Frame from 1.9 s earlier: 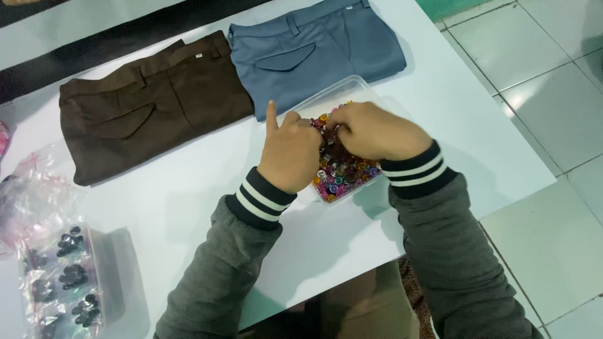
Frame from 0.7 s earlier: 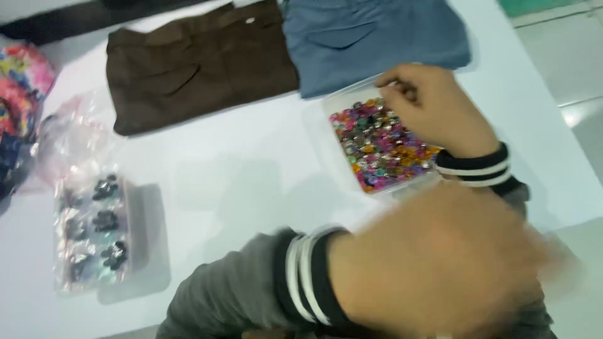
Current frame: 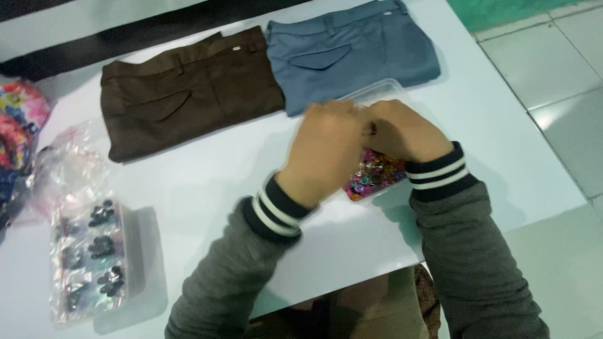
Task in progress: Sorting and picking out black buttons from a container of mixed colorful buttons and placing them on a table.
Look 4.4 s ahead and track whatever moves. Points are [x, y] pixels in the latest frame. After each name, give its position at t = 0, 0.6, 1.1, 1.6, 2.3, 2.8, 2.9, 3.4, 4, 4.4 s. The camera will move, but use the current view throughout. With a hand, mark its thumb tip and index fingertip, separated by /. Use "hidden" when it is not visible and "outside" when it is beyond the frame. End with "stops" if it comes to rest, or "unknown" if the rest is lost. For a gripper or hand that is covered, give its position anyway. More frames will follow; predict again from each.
left hand: [354, 130]/[360, 125] [350, 122]/[350, 108] [349, 117]/[351, 109] [343, 129]/[345, 124] [347, 118]/[348, 111] [341, 94]/[344, 87] [345, 96]/[349, 90] [345, 100]/[354, 91] [344, 98]/[352, 88] [345, 103]/[352, 93]
right hand: [359, 132]/[356, 133] [362, 111]/[353, 111] [375, 106]/[369, 103] [374, 122]/[354, 100] [376, 134]/[371, 98] [374, 126]/[366, 129] [382, 116]/[374, 118] [379, 131]/[368, 132] [374, 117]/[369, 115] [376, 108]/[369, 104]

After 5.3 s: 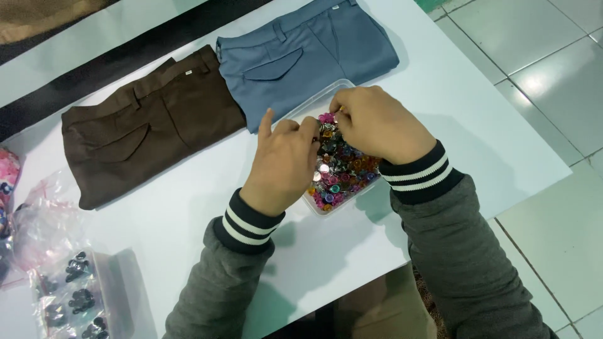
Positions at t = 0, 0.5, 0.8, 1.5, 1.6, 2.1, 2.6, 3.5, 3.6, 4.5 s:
left hand: [315, 147]/[312, 141] [300, 146]/[301, 146] [296, 144]/[298, 141] [290, 141]/[293, 135] [289, 142]/[294, 137] [287, 138]/[292, 138] [284, 141]/[292, 140] [284, 141]/[292, 140] [284, 143]/[291, 142] [311, 134]/[310, 121]
right hand: [341, 116]/[337, 115] [324, 135]/[316, 139] [329, 122]/[328, 125] [318, 149]/[316, 149] [318, 155]/[323, 155] [332, 130]/[320, 125] [335, 123]/[316, 121] [318, 134]/[306, 131] [319, 127]/[315, 131] [317, 126]/[312, 121]

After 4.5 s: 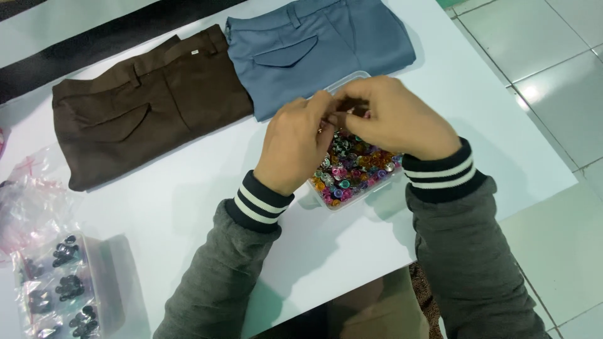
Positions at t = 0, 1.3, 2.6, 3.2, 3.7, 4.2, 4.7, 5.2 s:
left hand: [328, 125]/[329, 111] [313, 134]/[336, 123] [347, 87]/[353, 80] [318, 134]/[319, 124] [325, 126]/[328, 117] stops
right hand: [338, 117]/[332, 111] [369, 62]/[367, 76] [343, 78]/[345, 88] [362, 122]/[360, 121] [341, 128]/[333, 119] [347, 125]/[340, 118] [348, 130]/[340, 125] [350, 131]/[344, 126]

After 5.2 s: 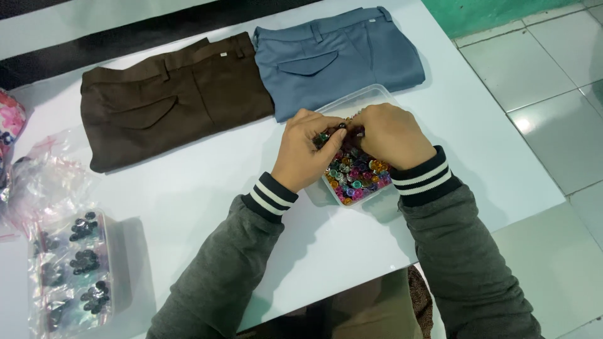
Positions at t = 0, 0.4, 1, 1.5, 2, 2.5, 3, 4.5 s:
small black button: [342, 125] [341, 124] [334, 119] [323, 121] [322, 122] [323, 122] [322, 123] [252, 164]
left hand: [345, 128]/[348, 124] [344, 129]/[347, 124] [335, 124]/[341, 119] [321, 121]/[334, 128] [322, 123]/[332, 132] [323, 124]/[334, 131] [323, 126]/[331, 132] [255, 168]/[256, 160]
right hand: [364, 137]/[357, 133] [360, 132]/[352, 126] [352, 134]/[349, 133] [363, 131]/[354, 116] [354, 133]/[335, 136] [376, 117]/[368, 121] [367, 114]/[359, 107] [271, 184]/[262, 174]

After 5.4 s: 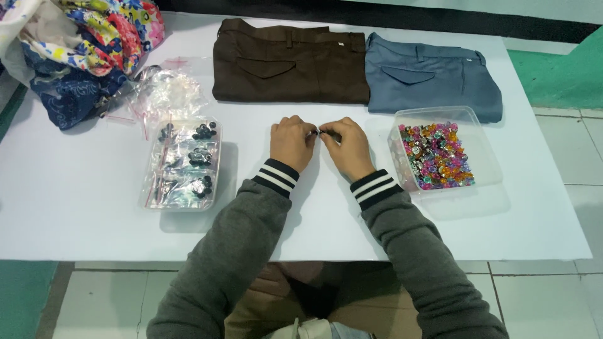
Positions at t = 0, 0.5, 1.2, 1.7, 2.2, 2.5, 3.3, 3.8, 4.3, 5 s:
left hand: [311, 137]/[313, 131] [301, 134]/[304, 126] [303, 137]/[305, 121] [351, 143]/[368, 131] [377, 147]/[392, 146] [400, 137]/[417, 133] [405, 119]/[425, 109] [408, 114]/[417, 90] stops
right hand: [323, 135]/[321, 129] [325, 139]/[324, 127] [327, 141]/[325, 128] [447, 142]/[446, 149] [444, 143]/[422, 148] [440, 137]/[425, 135] [458, 143]/[440, 133] [441, 135]/[429, 123] [442, 141]/[419, 129] [469, 124]/[458, 110]

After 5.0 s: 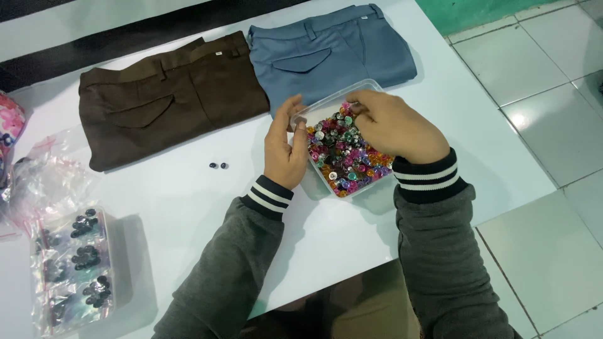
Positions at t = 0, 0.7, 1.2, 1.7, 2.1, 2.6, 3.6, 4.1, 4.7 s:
left hand: [300, 121]/[299, 93] [305, 122]/[316, 116] [332, 144]/[335, 139] [322, 151]/[324, 147] [329, 156]/[335, 152] [361, 147]/[351, 147] [328, 142]/[334, 135] [339, 126]/[330, 135] [333, 134]/[335, 133]
right hand: [361, 114]/[350, 98] [344, 128]/[333, 135] [361, 127]/[357, 131] [365, 115]/[363, 130] [370, 105]/[362, 116] [378, 86]/[372, 94] [370, 87]/[362, 94] stops

